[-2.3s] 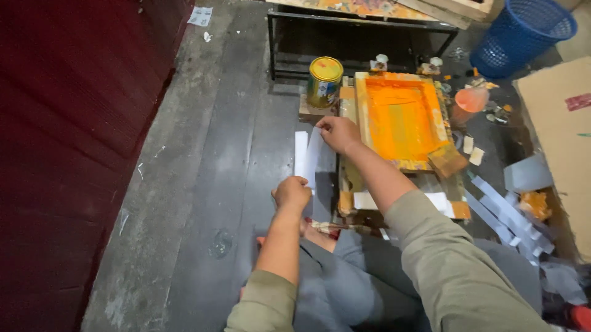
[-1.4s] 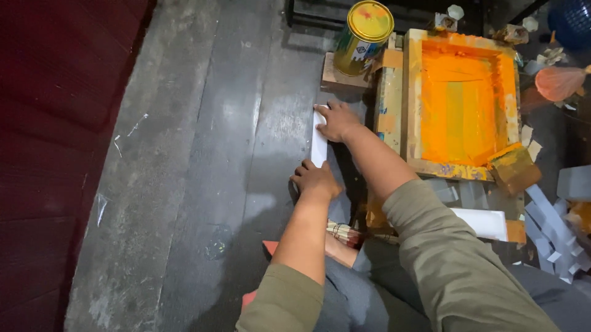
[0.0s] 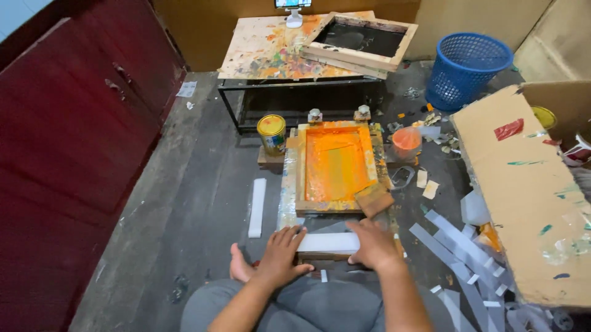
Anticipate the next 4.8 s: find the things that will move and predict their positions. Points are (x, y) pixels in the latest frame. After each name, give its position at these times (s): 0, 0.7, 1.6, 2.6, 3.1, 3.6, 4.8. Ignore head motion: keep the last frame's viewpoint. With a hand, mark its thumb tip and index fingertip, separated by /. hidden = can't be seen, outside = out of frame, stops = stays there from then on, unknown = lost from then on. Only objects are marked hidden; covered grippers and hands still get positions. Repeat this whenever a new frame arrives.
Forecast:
translucent white plastic strip: (328, 243) (328, 243) (328, 243) (323, 243) (324, 241) (322, 239) (312, 223)
left hand: (312, 267)/(305, 229) (310, 258)/(301, 232) (310, 257)/(303, 234) (310, 252)/(305, 236) (311, 254)/(306, 236) (311, 251)/(305, 233) (273, 229)/(275, 227)
right hand: (350, 261)/(348, 223) (362, 248)/(352, 235) (355, 251)/(351, 232) (344, 248)/(339, 234) (344, 246)/(339, 230) (343, 244)/(336, 229) (341, 224)/(347, 196)

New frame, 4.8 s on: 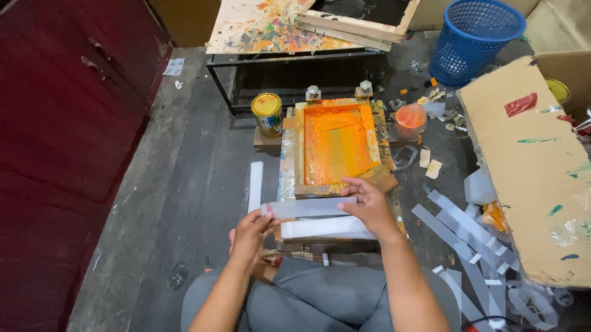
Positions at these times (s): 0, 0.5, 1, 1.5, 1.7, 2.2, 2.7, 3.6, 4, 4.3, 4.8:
translucent white plastic strip: (309, 207) (308, 203) (334, 218) (333, 215) (326, 210) (313, 205) (299, 203) (276, 217) (275, 218) (278, 217) (290, 207)
left hand: (269, 214)/(271, 212) (271, 211)/(271, 215) (299, 230)/(298, 232) (296, 226)/(295, 229) (290, 222)/(290, 225) (279, 215)/(279, 217) (262, 210)/(263, 211) (293, 223)/(299, 220) (291, 218)/(299, 219) (285, 216)/(294, 218) (276, 209)/(282, 212)
right hand: (340, 208)/(345, 178) (322, 210)/(321, 196) (300, 226)/(293, 213) (309, 219)/(300, 211) (316, 212)/(308, 203) (328, 200)/(323, 193) (331, 196)/(325, 190) (315, 218)/(302, 205) (316, 218)/(303, 206) (319, 216)/(306, 205) (331, 204)/(321, 194)

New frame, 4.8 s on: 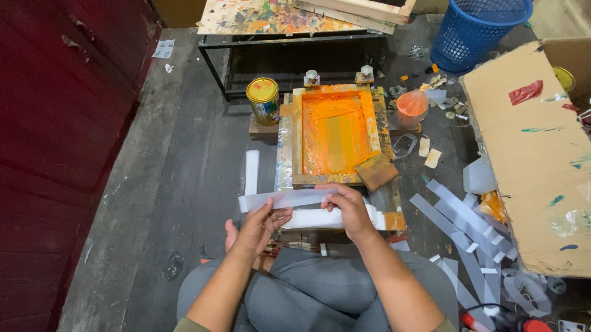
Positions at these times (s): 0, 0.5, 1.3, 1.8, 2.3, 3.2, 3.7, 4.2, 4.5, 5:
translucent white plastic strip: (287, 198) (300, 193) (301, 190) (301, 190) (305, 188) (310, 190) (319, 192) (308, 201) stops
left hand: (272, 200)/(279, 202) (264, 198)/(267, 198) (262, 200)/(262, 196) (263, 203)/(267, 191) (266, 204)/(266, 190) (267, 200)/(270, 191) (284, 213)/(284, 194) (285, 226)/(290, 206) stops
right hand: (329, 194)/(319, 185) (339, 190)/(332, 181) (335, 188)/(331, 181) (341, 189)/(336, 182) (343, 188)/(340, 182) (343, 184)/(342, 178) (344, 180)/(350, 166) (343, 197)/(352, 160) (350, 197)/(355, 166) (353, 187)/(360, 162)

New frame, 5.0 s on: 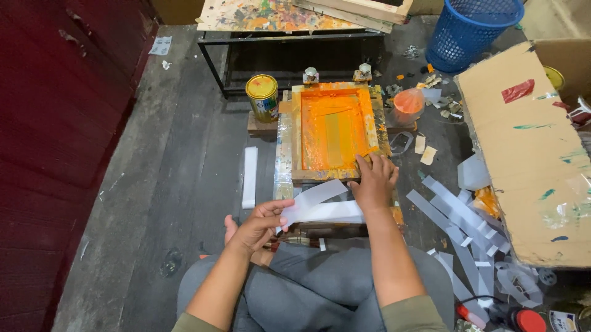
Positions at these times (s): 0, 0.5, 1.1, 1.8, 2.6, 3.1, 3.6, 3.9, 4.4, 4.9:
translucent white plastic strip: (311, 197) (302, 220) (304, 225) (346, 142) (331, 134) (333, 134) (333, 135) (332, 135) (334, 131) (334, 131)
wooden screen printing frame with orange ink: (335, 130) (335, 131) (334, 110) (345, 93) (335, 95) (335, 95) (335, 97) stops
wooden squeegee: (378, 160) (378, 160) (389, 119) (396, 98) (386, 100) (385, 99) (385, 101) (384, 100) (383, 104) (380, 107)
left hand: (286, 222)/(291, 203) (283, 228)/(289, 206) (276, 229)/(284, 204) (319, 182)/(320, 168) (344, 205)/(331, 182) (344, 208)/(333, 186) (344, 207)/(332, 186) (343, 204)/(332, 183) (325, 180)/(310, 152) (325, 181)/(306, 152)
right hand: (352, 183)/(358, 157) (354, 178)/(359, 160) (357, 138)/(367, 119) (359, 127)/(366, 115) (360, 127)/(364, 118) (359, 128)/(364, 117) (357, 131)/(368, 116) (356, 132)/(369, 114) (356, 135)/(371, 113) (356, 139)/(371, 115)

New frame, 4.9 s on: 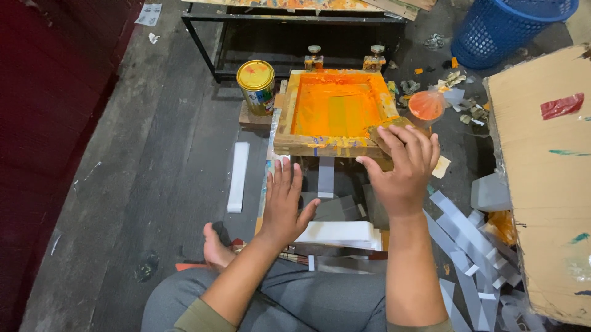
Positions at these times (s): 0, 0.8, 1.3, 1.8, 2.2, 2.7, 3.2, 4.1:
wooden screen printing frame with orange ink: (336, 111) (336, 119) (336, 119) (336, 120) (336, 121) (336, 120) (336, 124) (335, 131)
wooden squeegee: (393, 130) (378, 154) (377, 157) (377, 159) (376, 159) (376, 159) (372, 163) (363, 173)
left hand: (318, 200)/(298, 166) (314, 197)/(292, 164) (314, 198)/(293, 166) (315, 199)/(294, 167) (314, 200)/(294, 168) (312, 198)/(295, 167) (314, 202)/(299, 167) (307, 196)/(305, 177)
right hand: (359, 156)/(380, 131) (358, 170)/(373, 137) (358, 174)/(368, 143) (358, 174)/(367, 146) (356, 175)/(366, 146) (356, 173)/(366, 146) (355, 179)/(363, 151) (349, 196)/(355, 162)

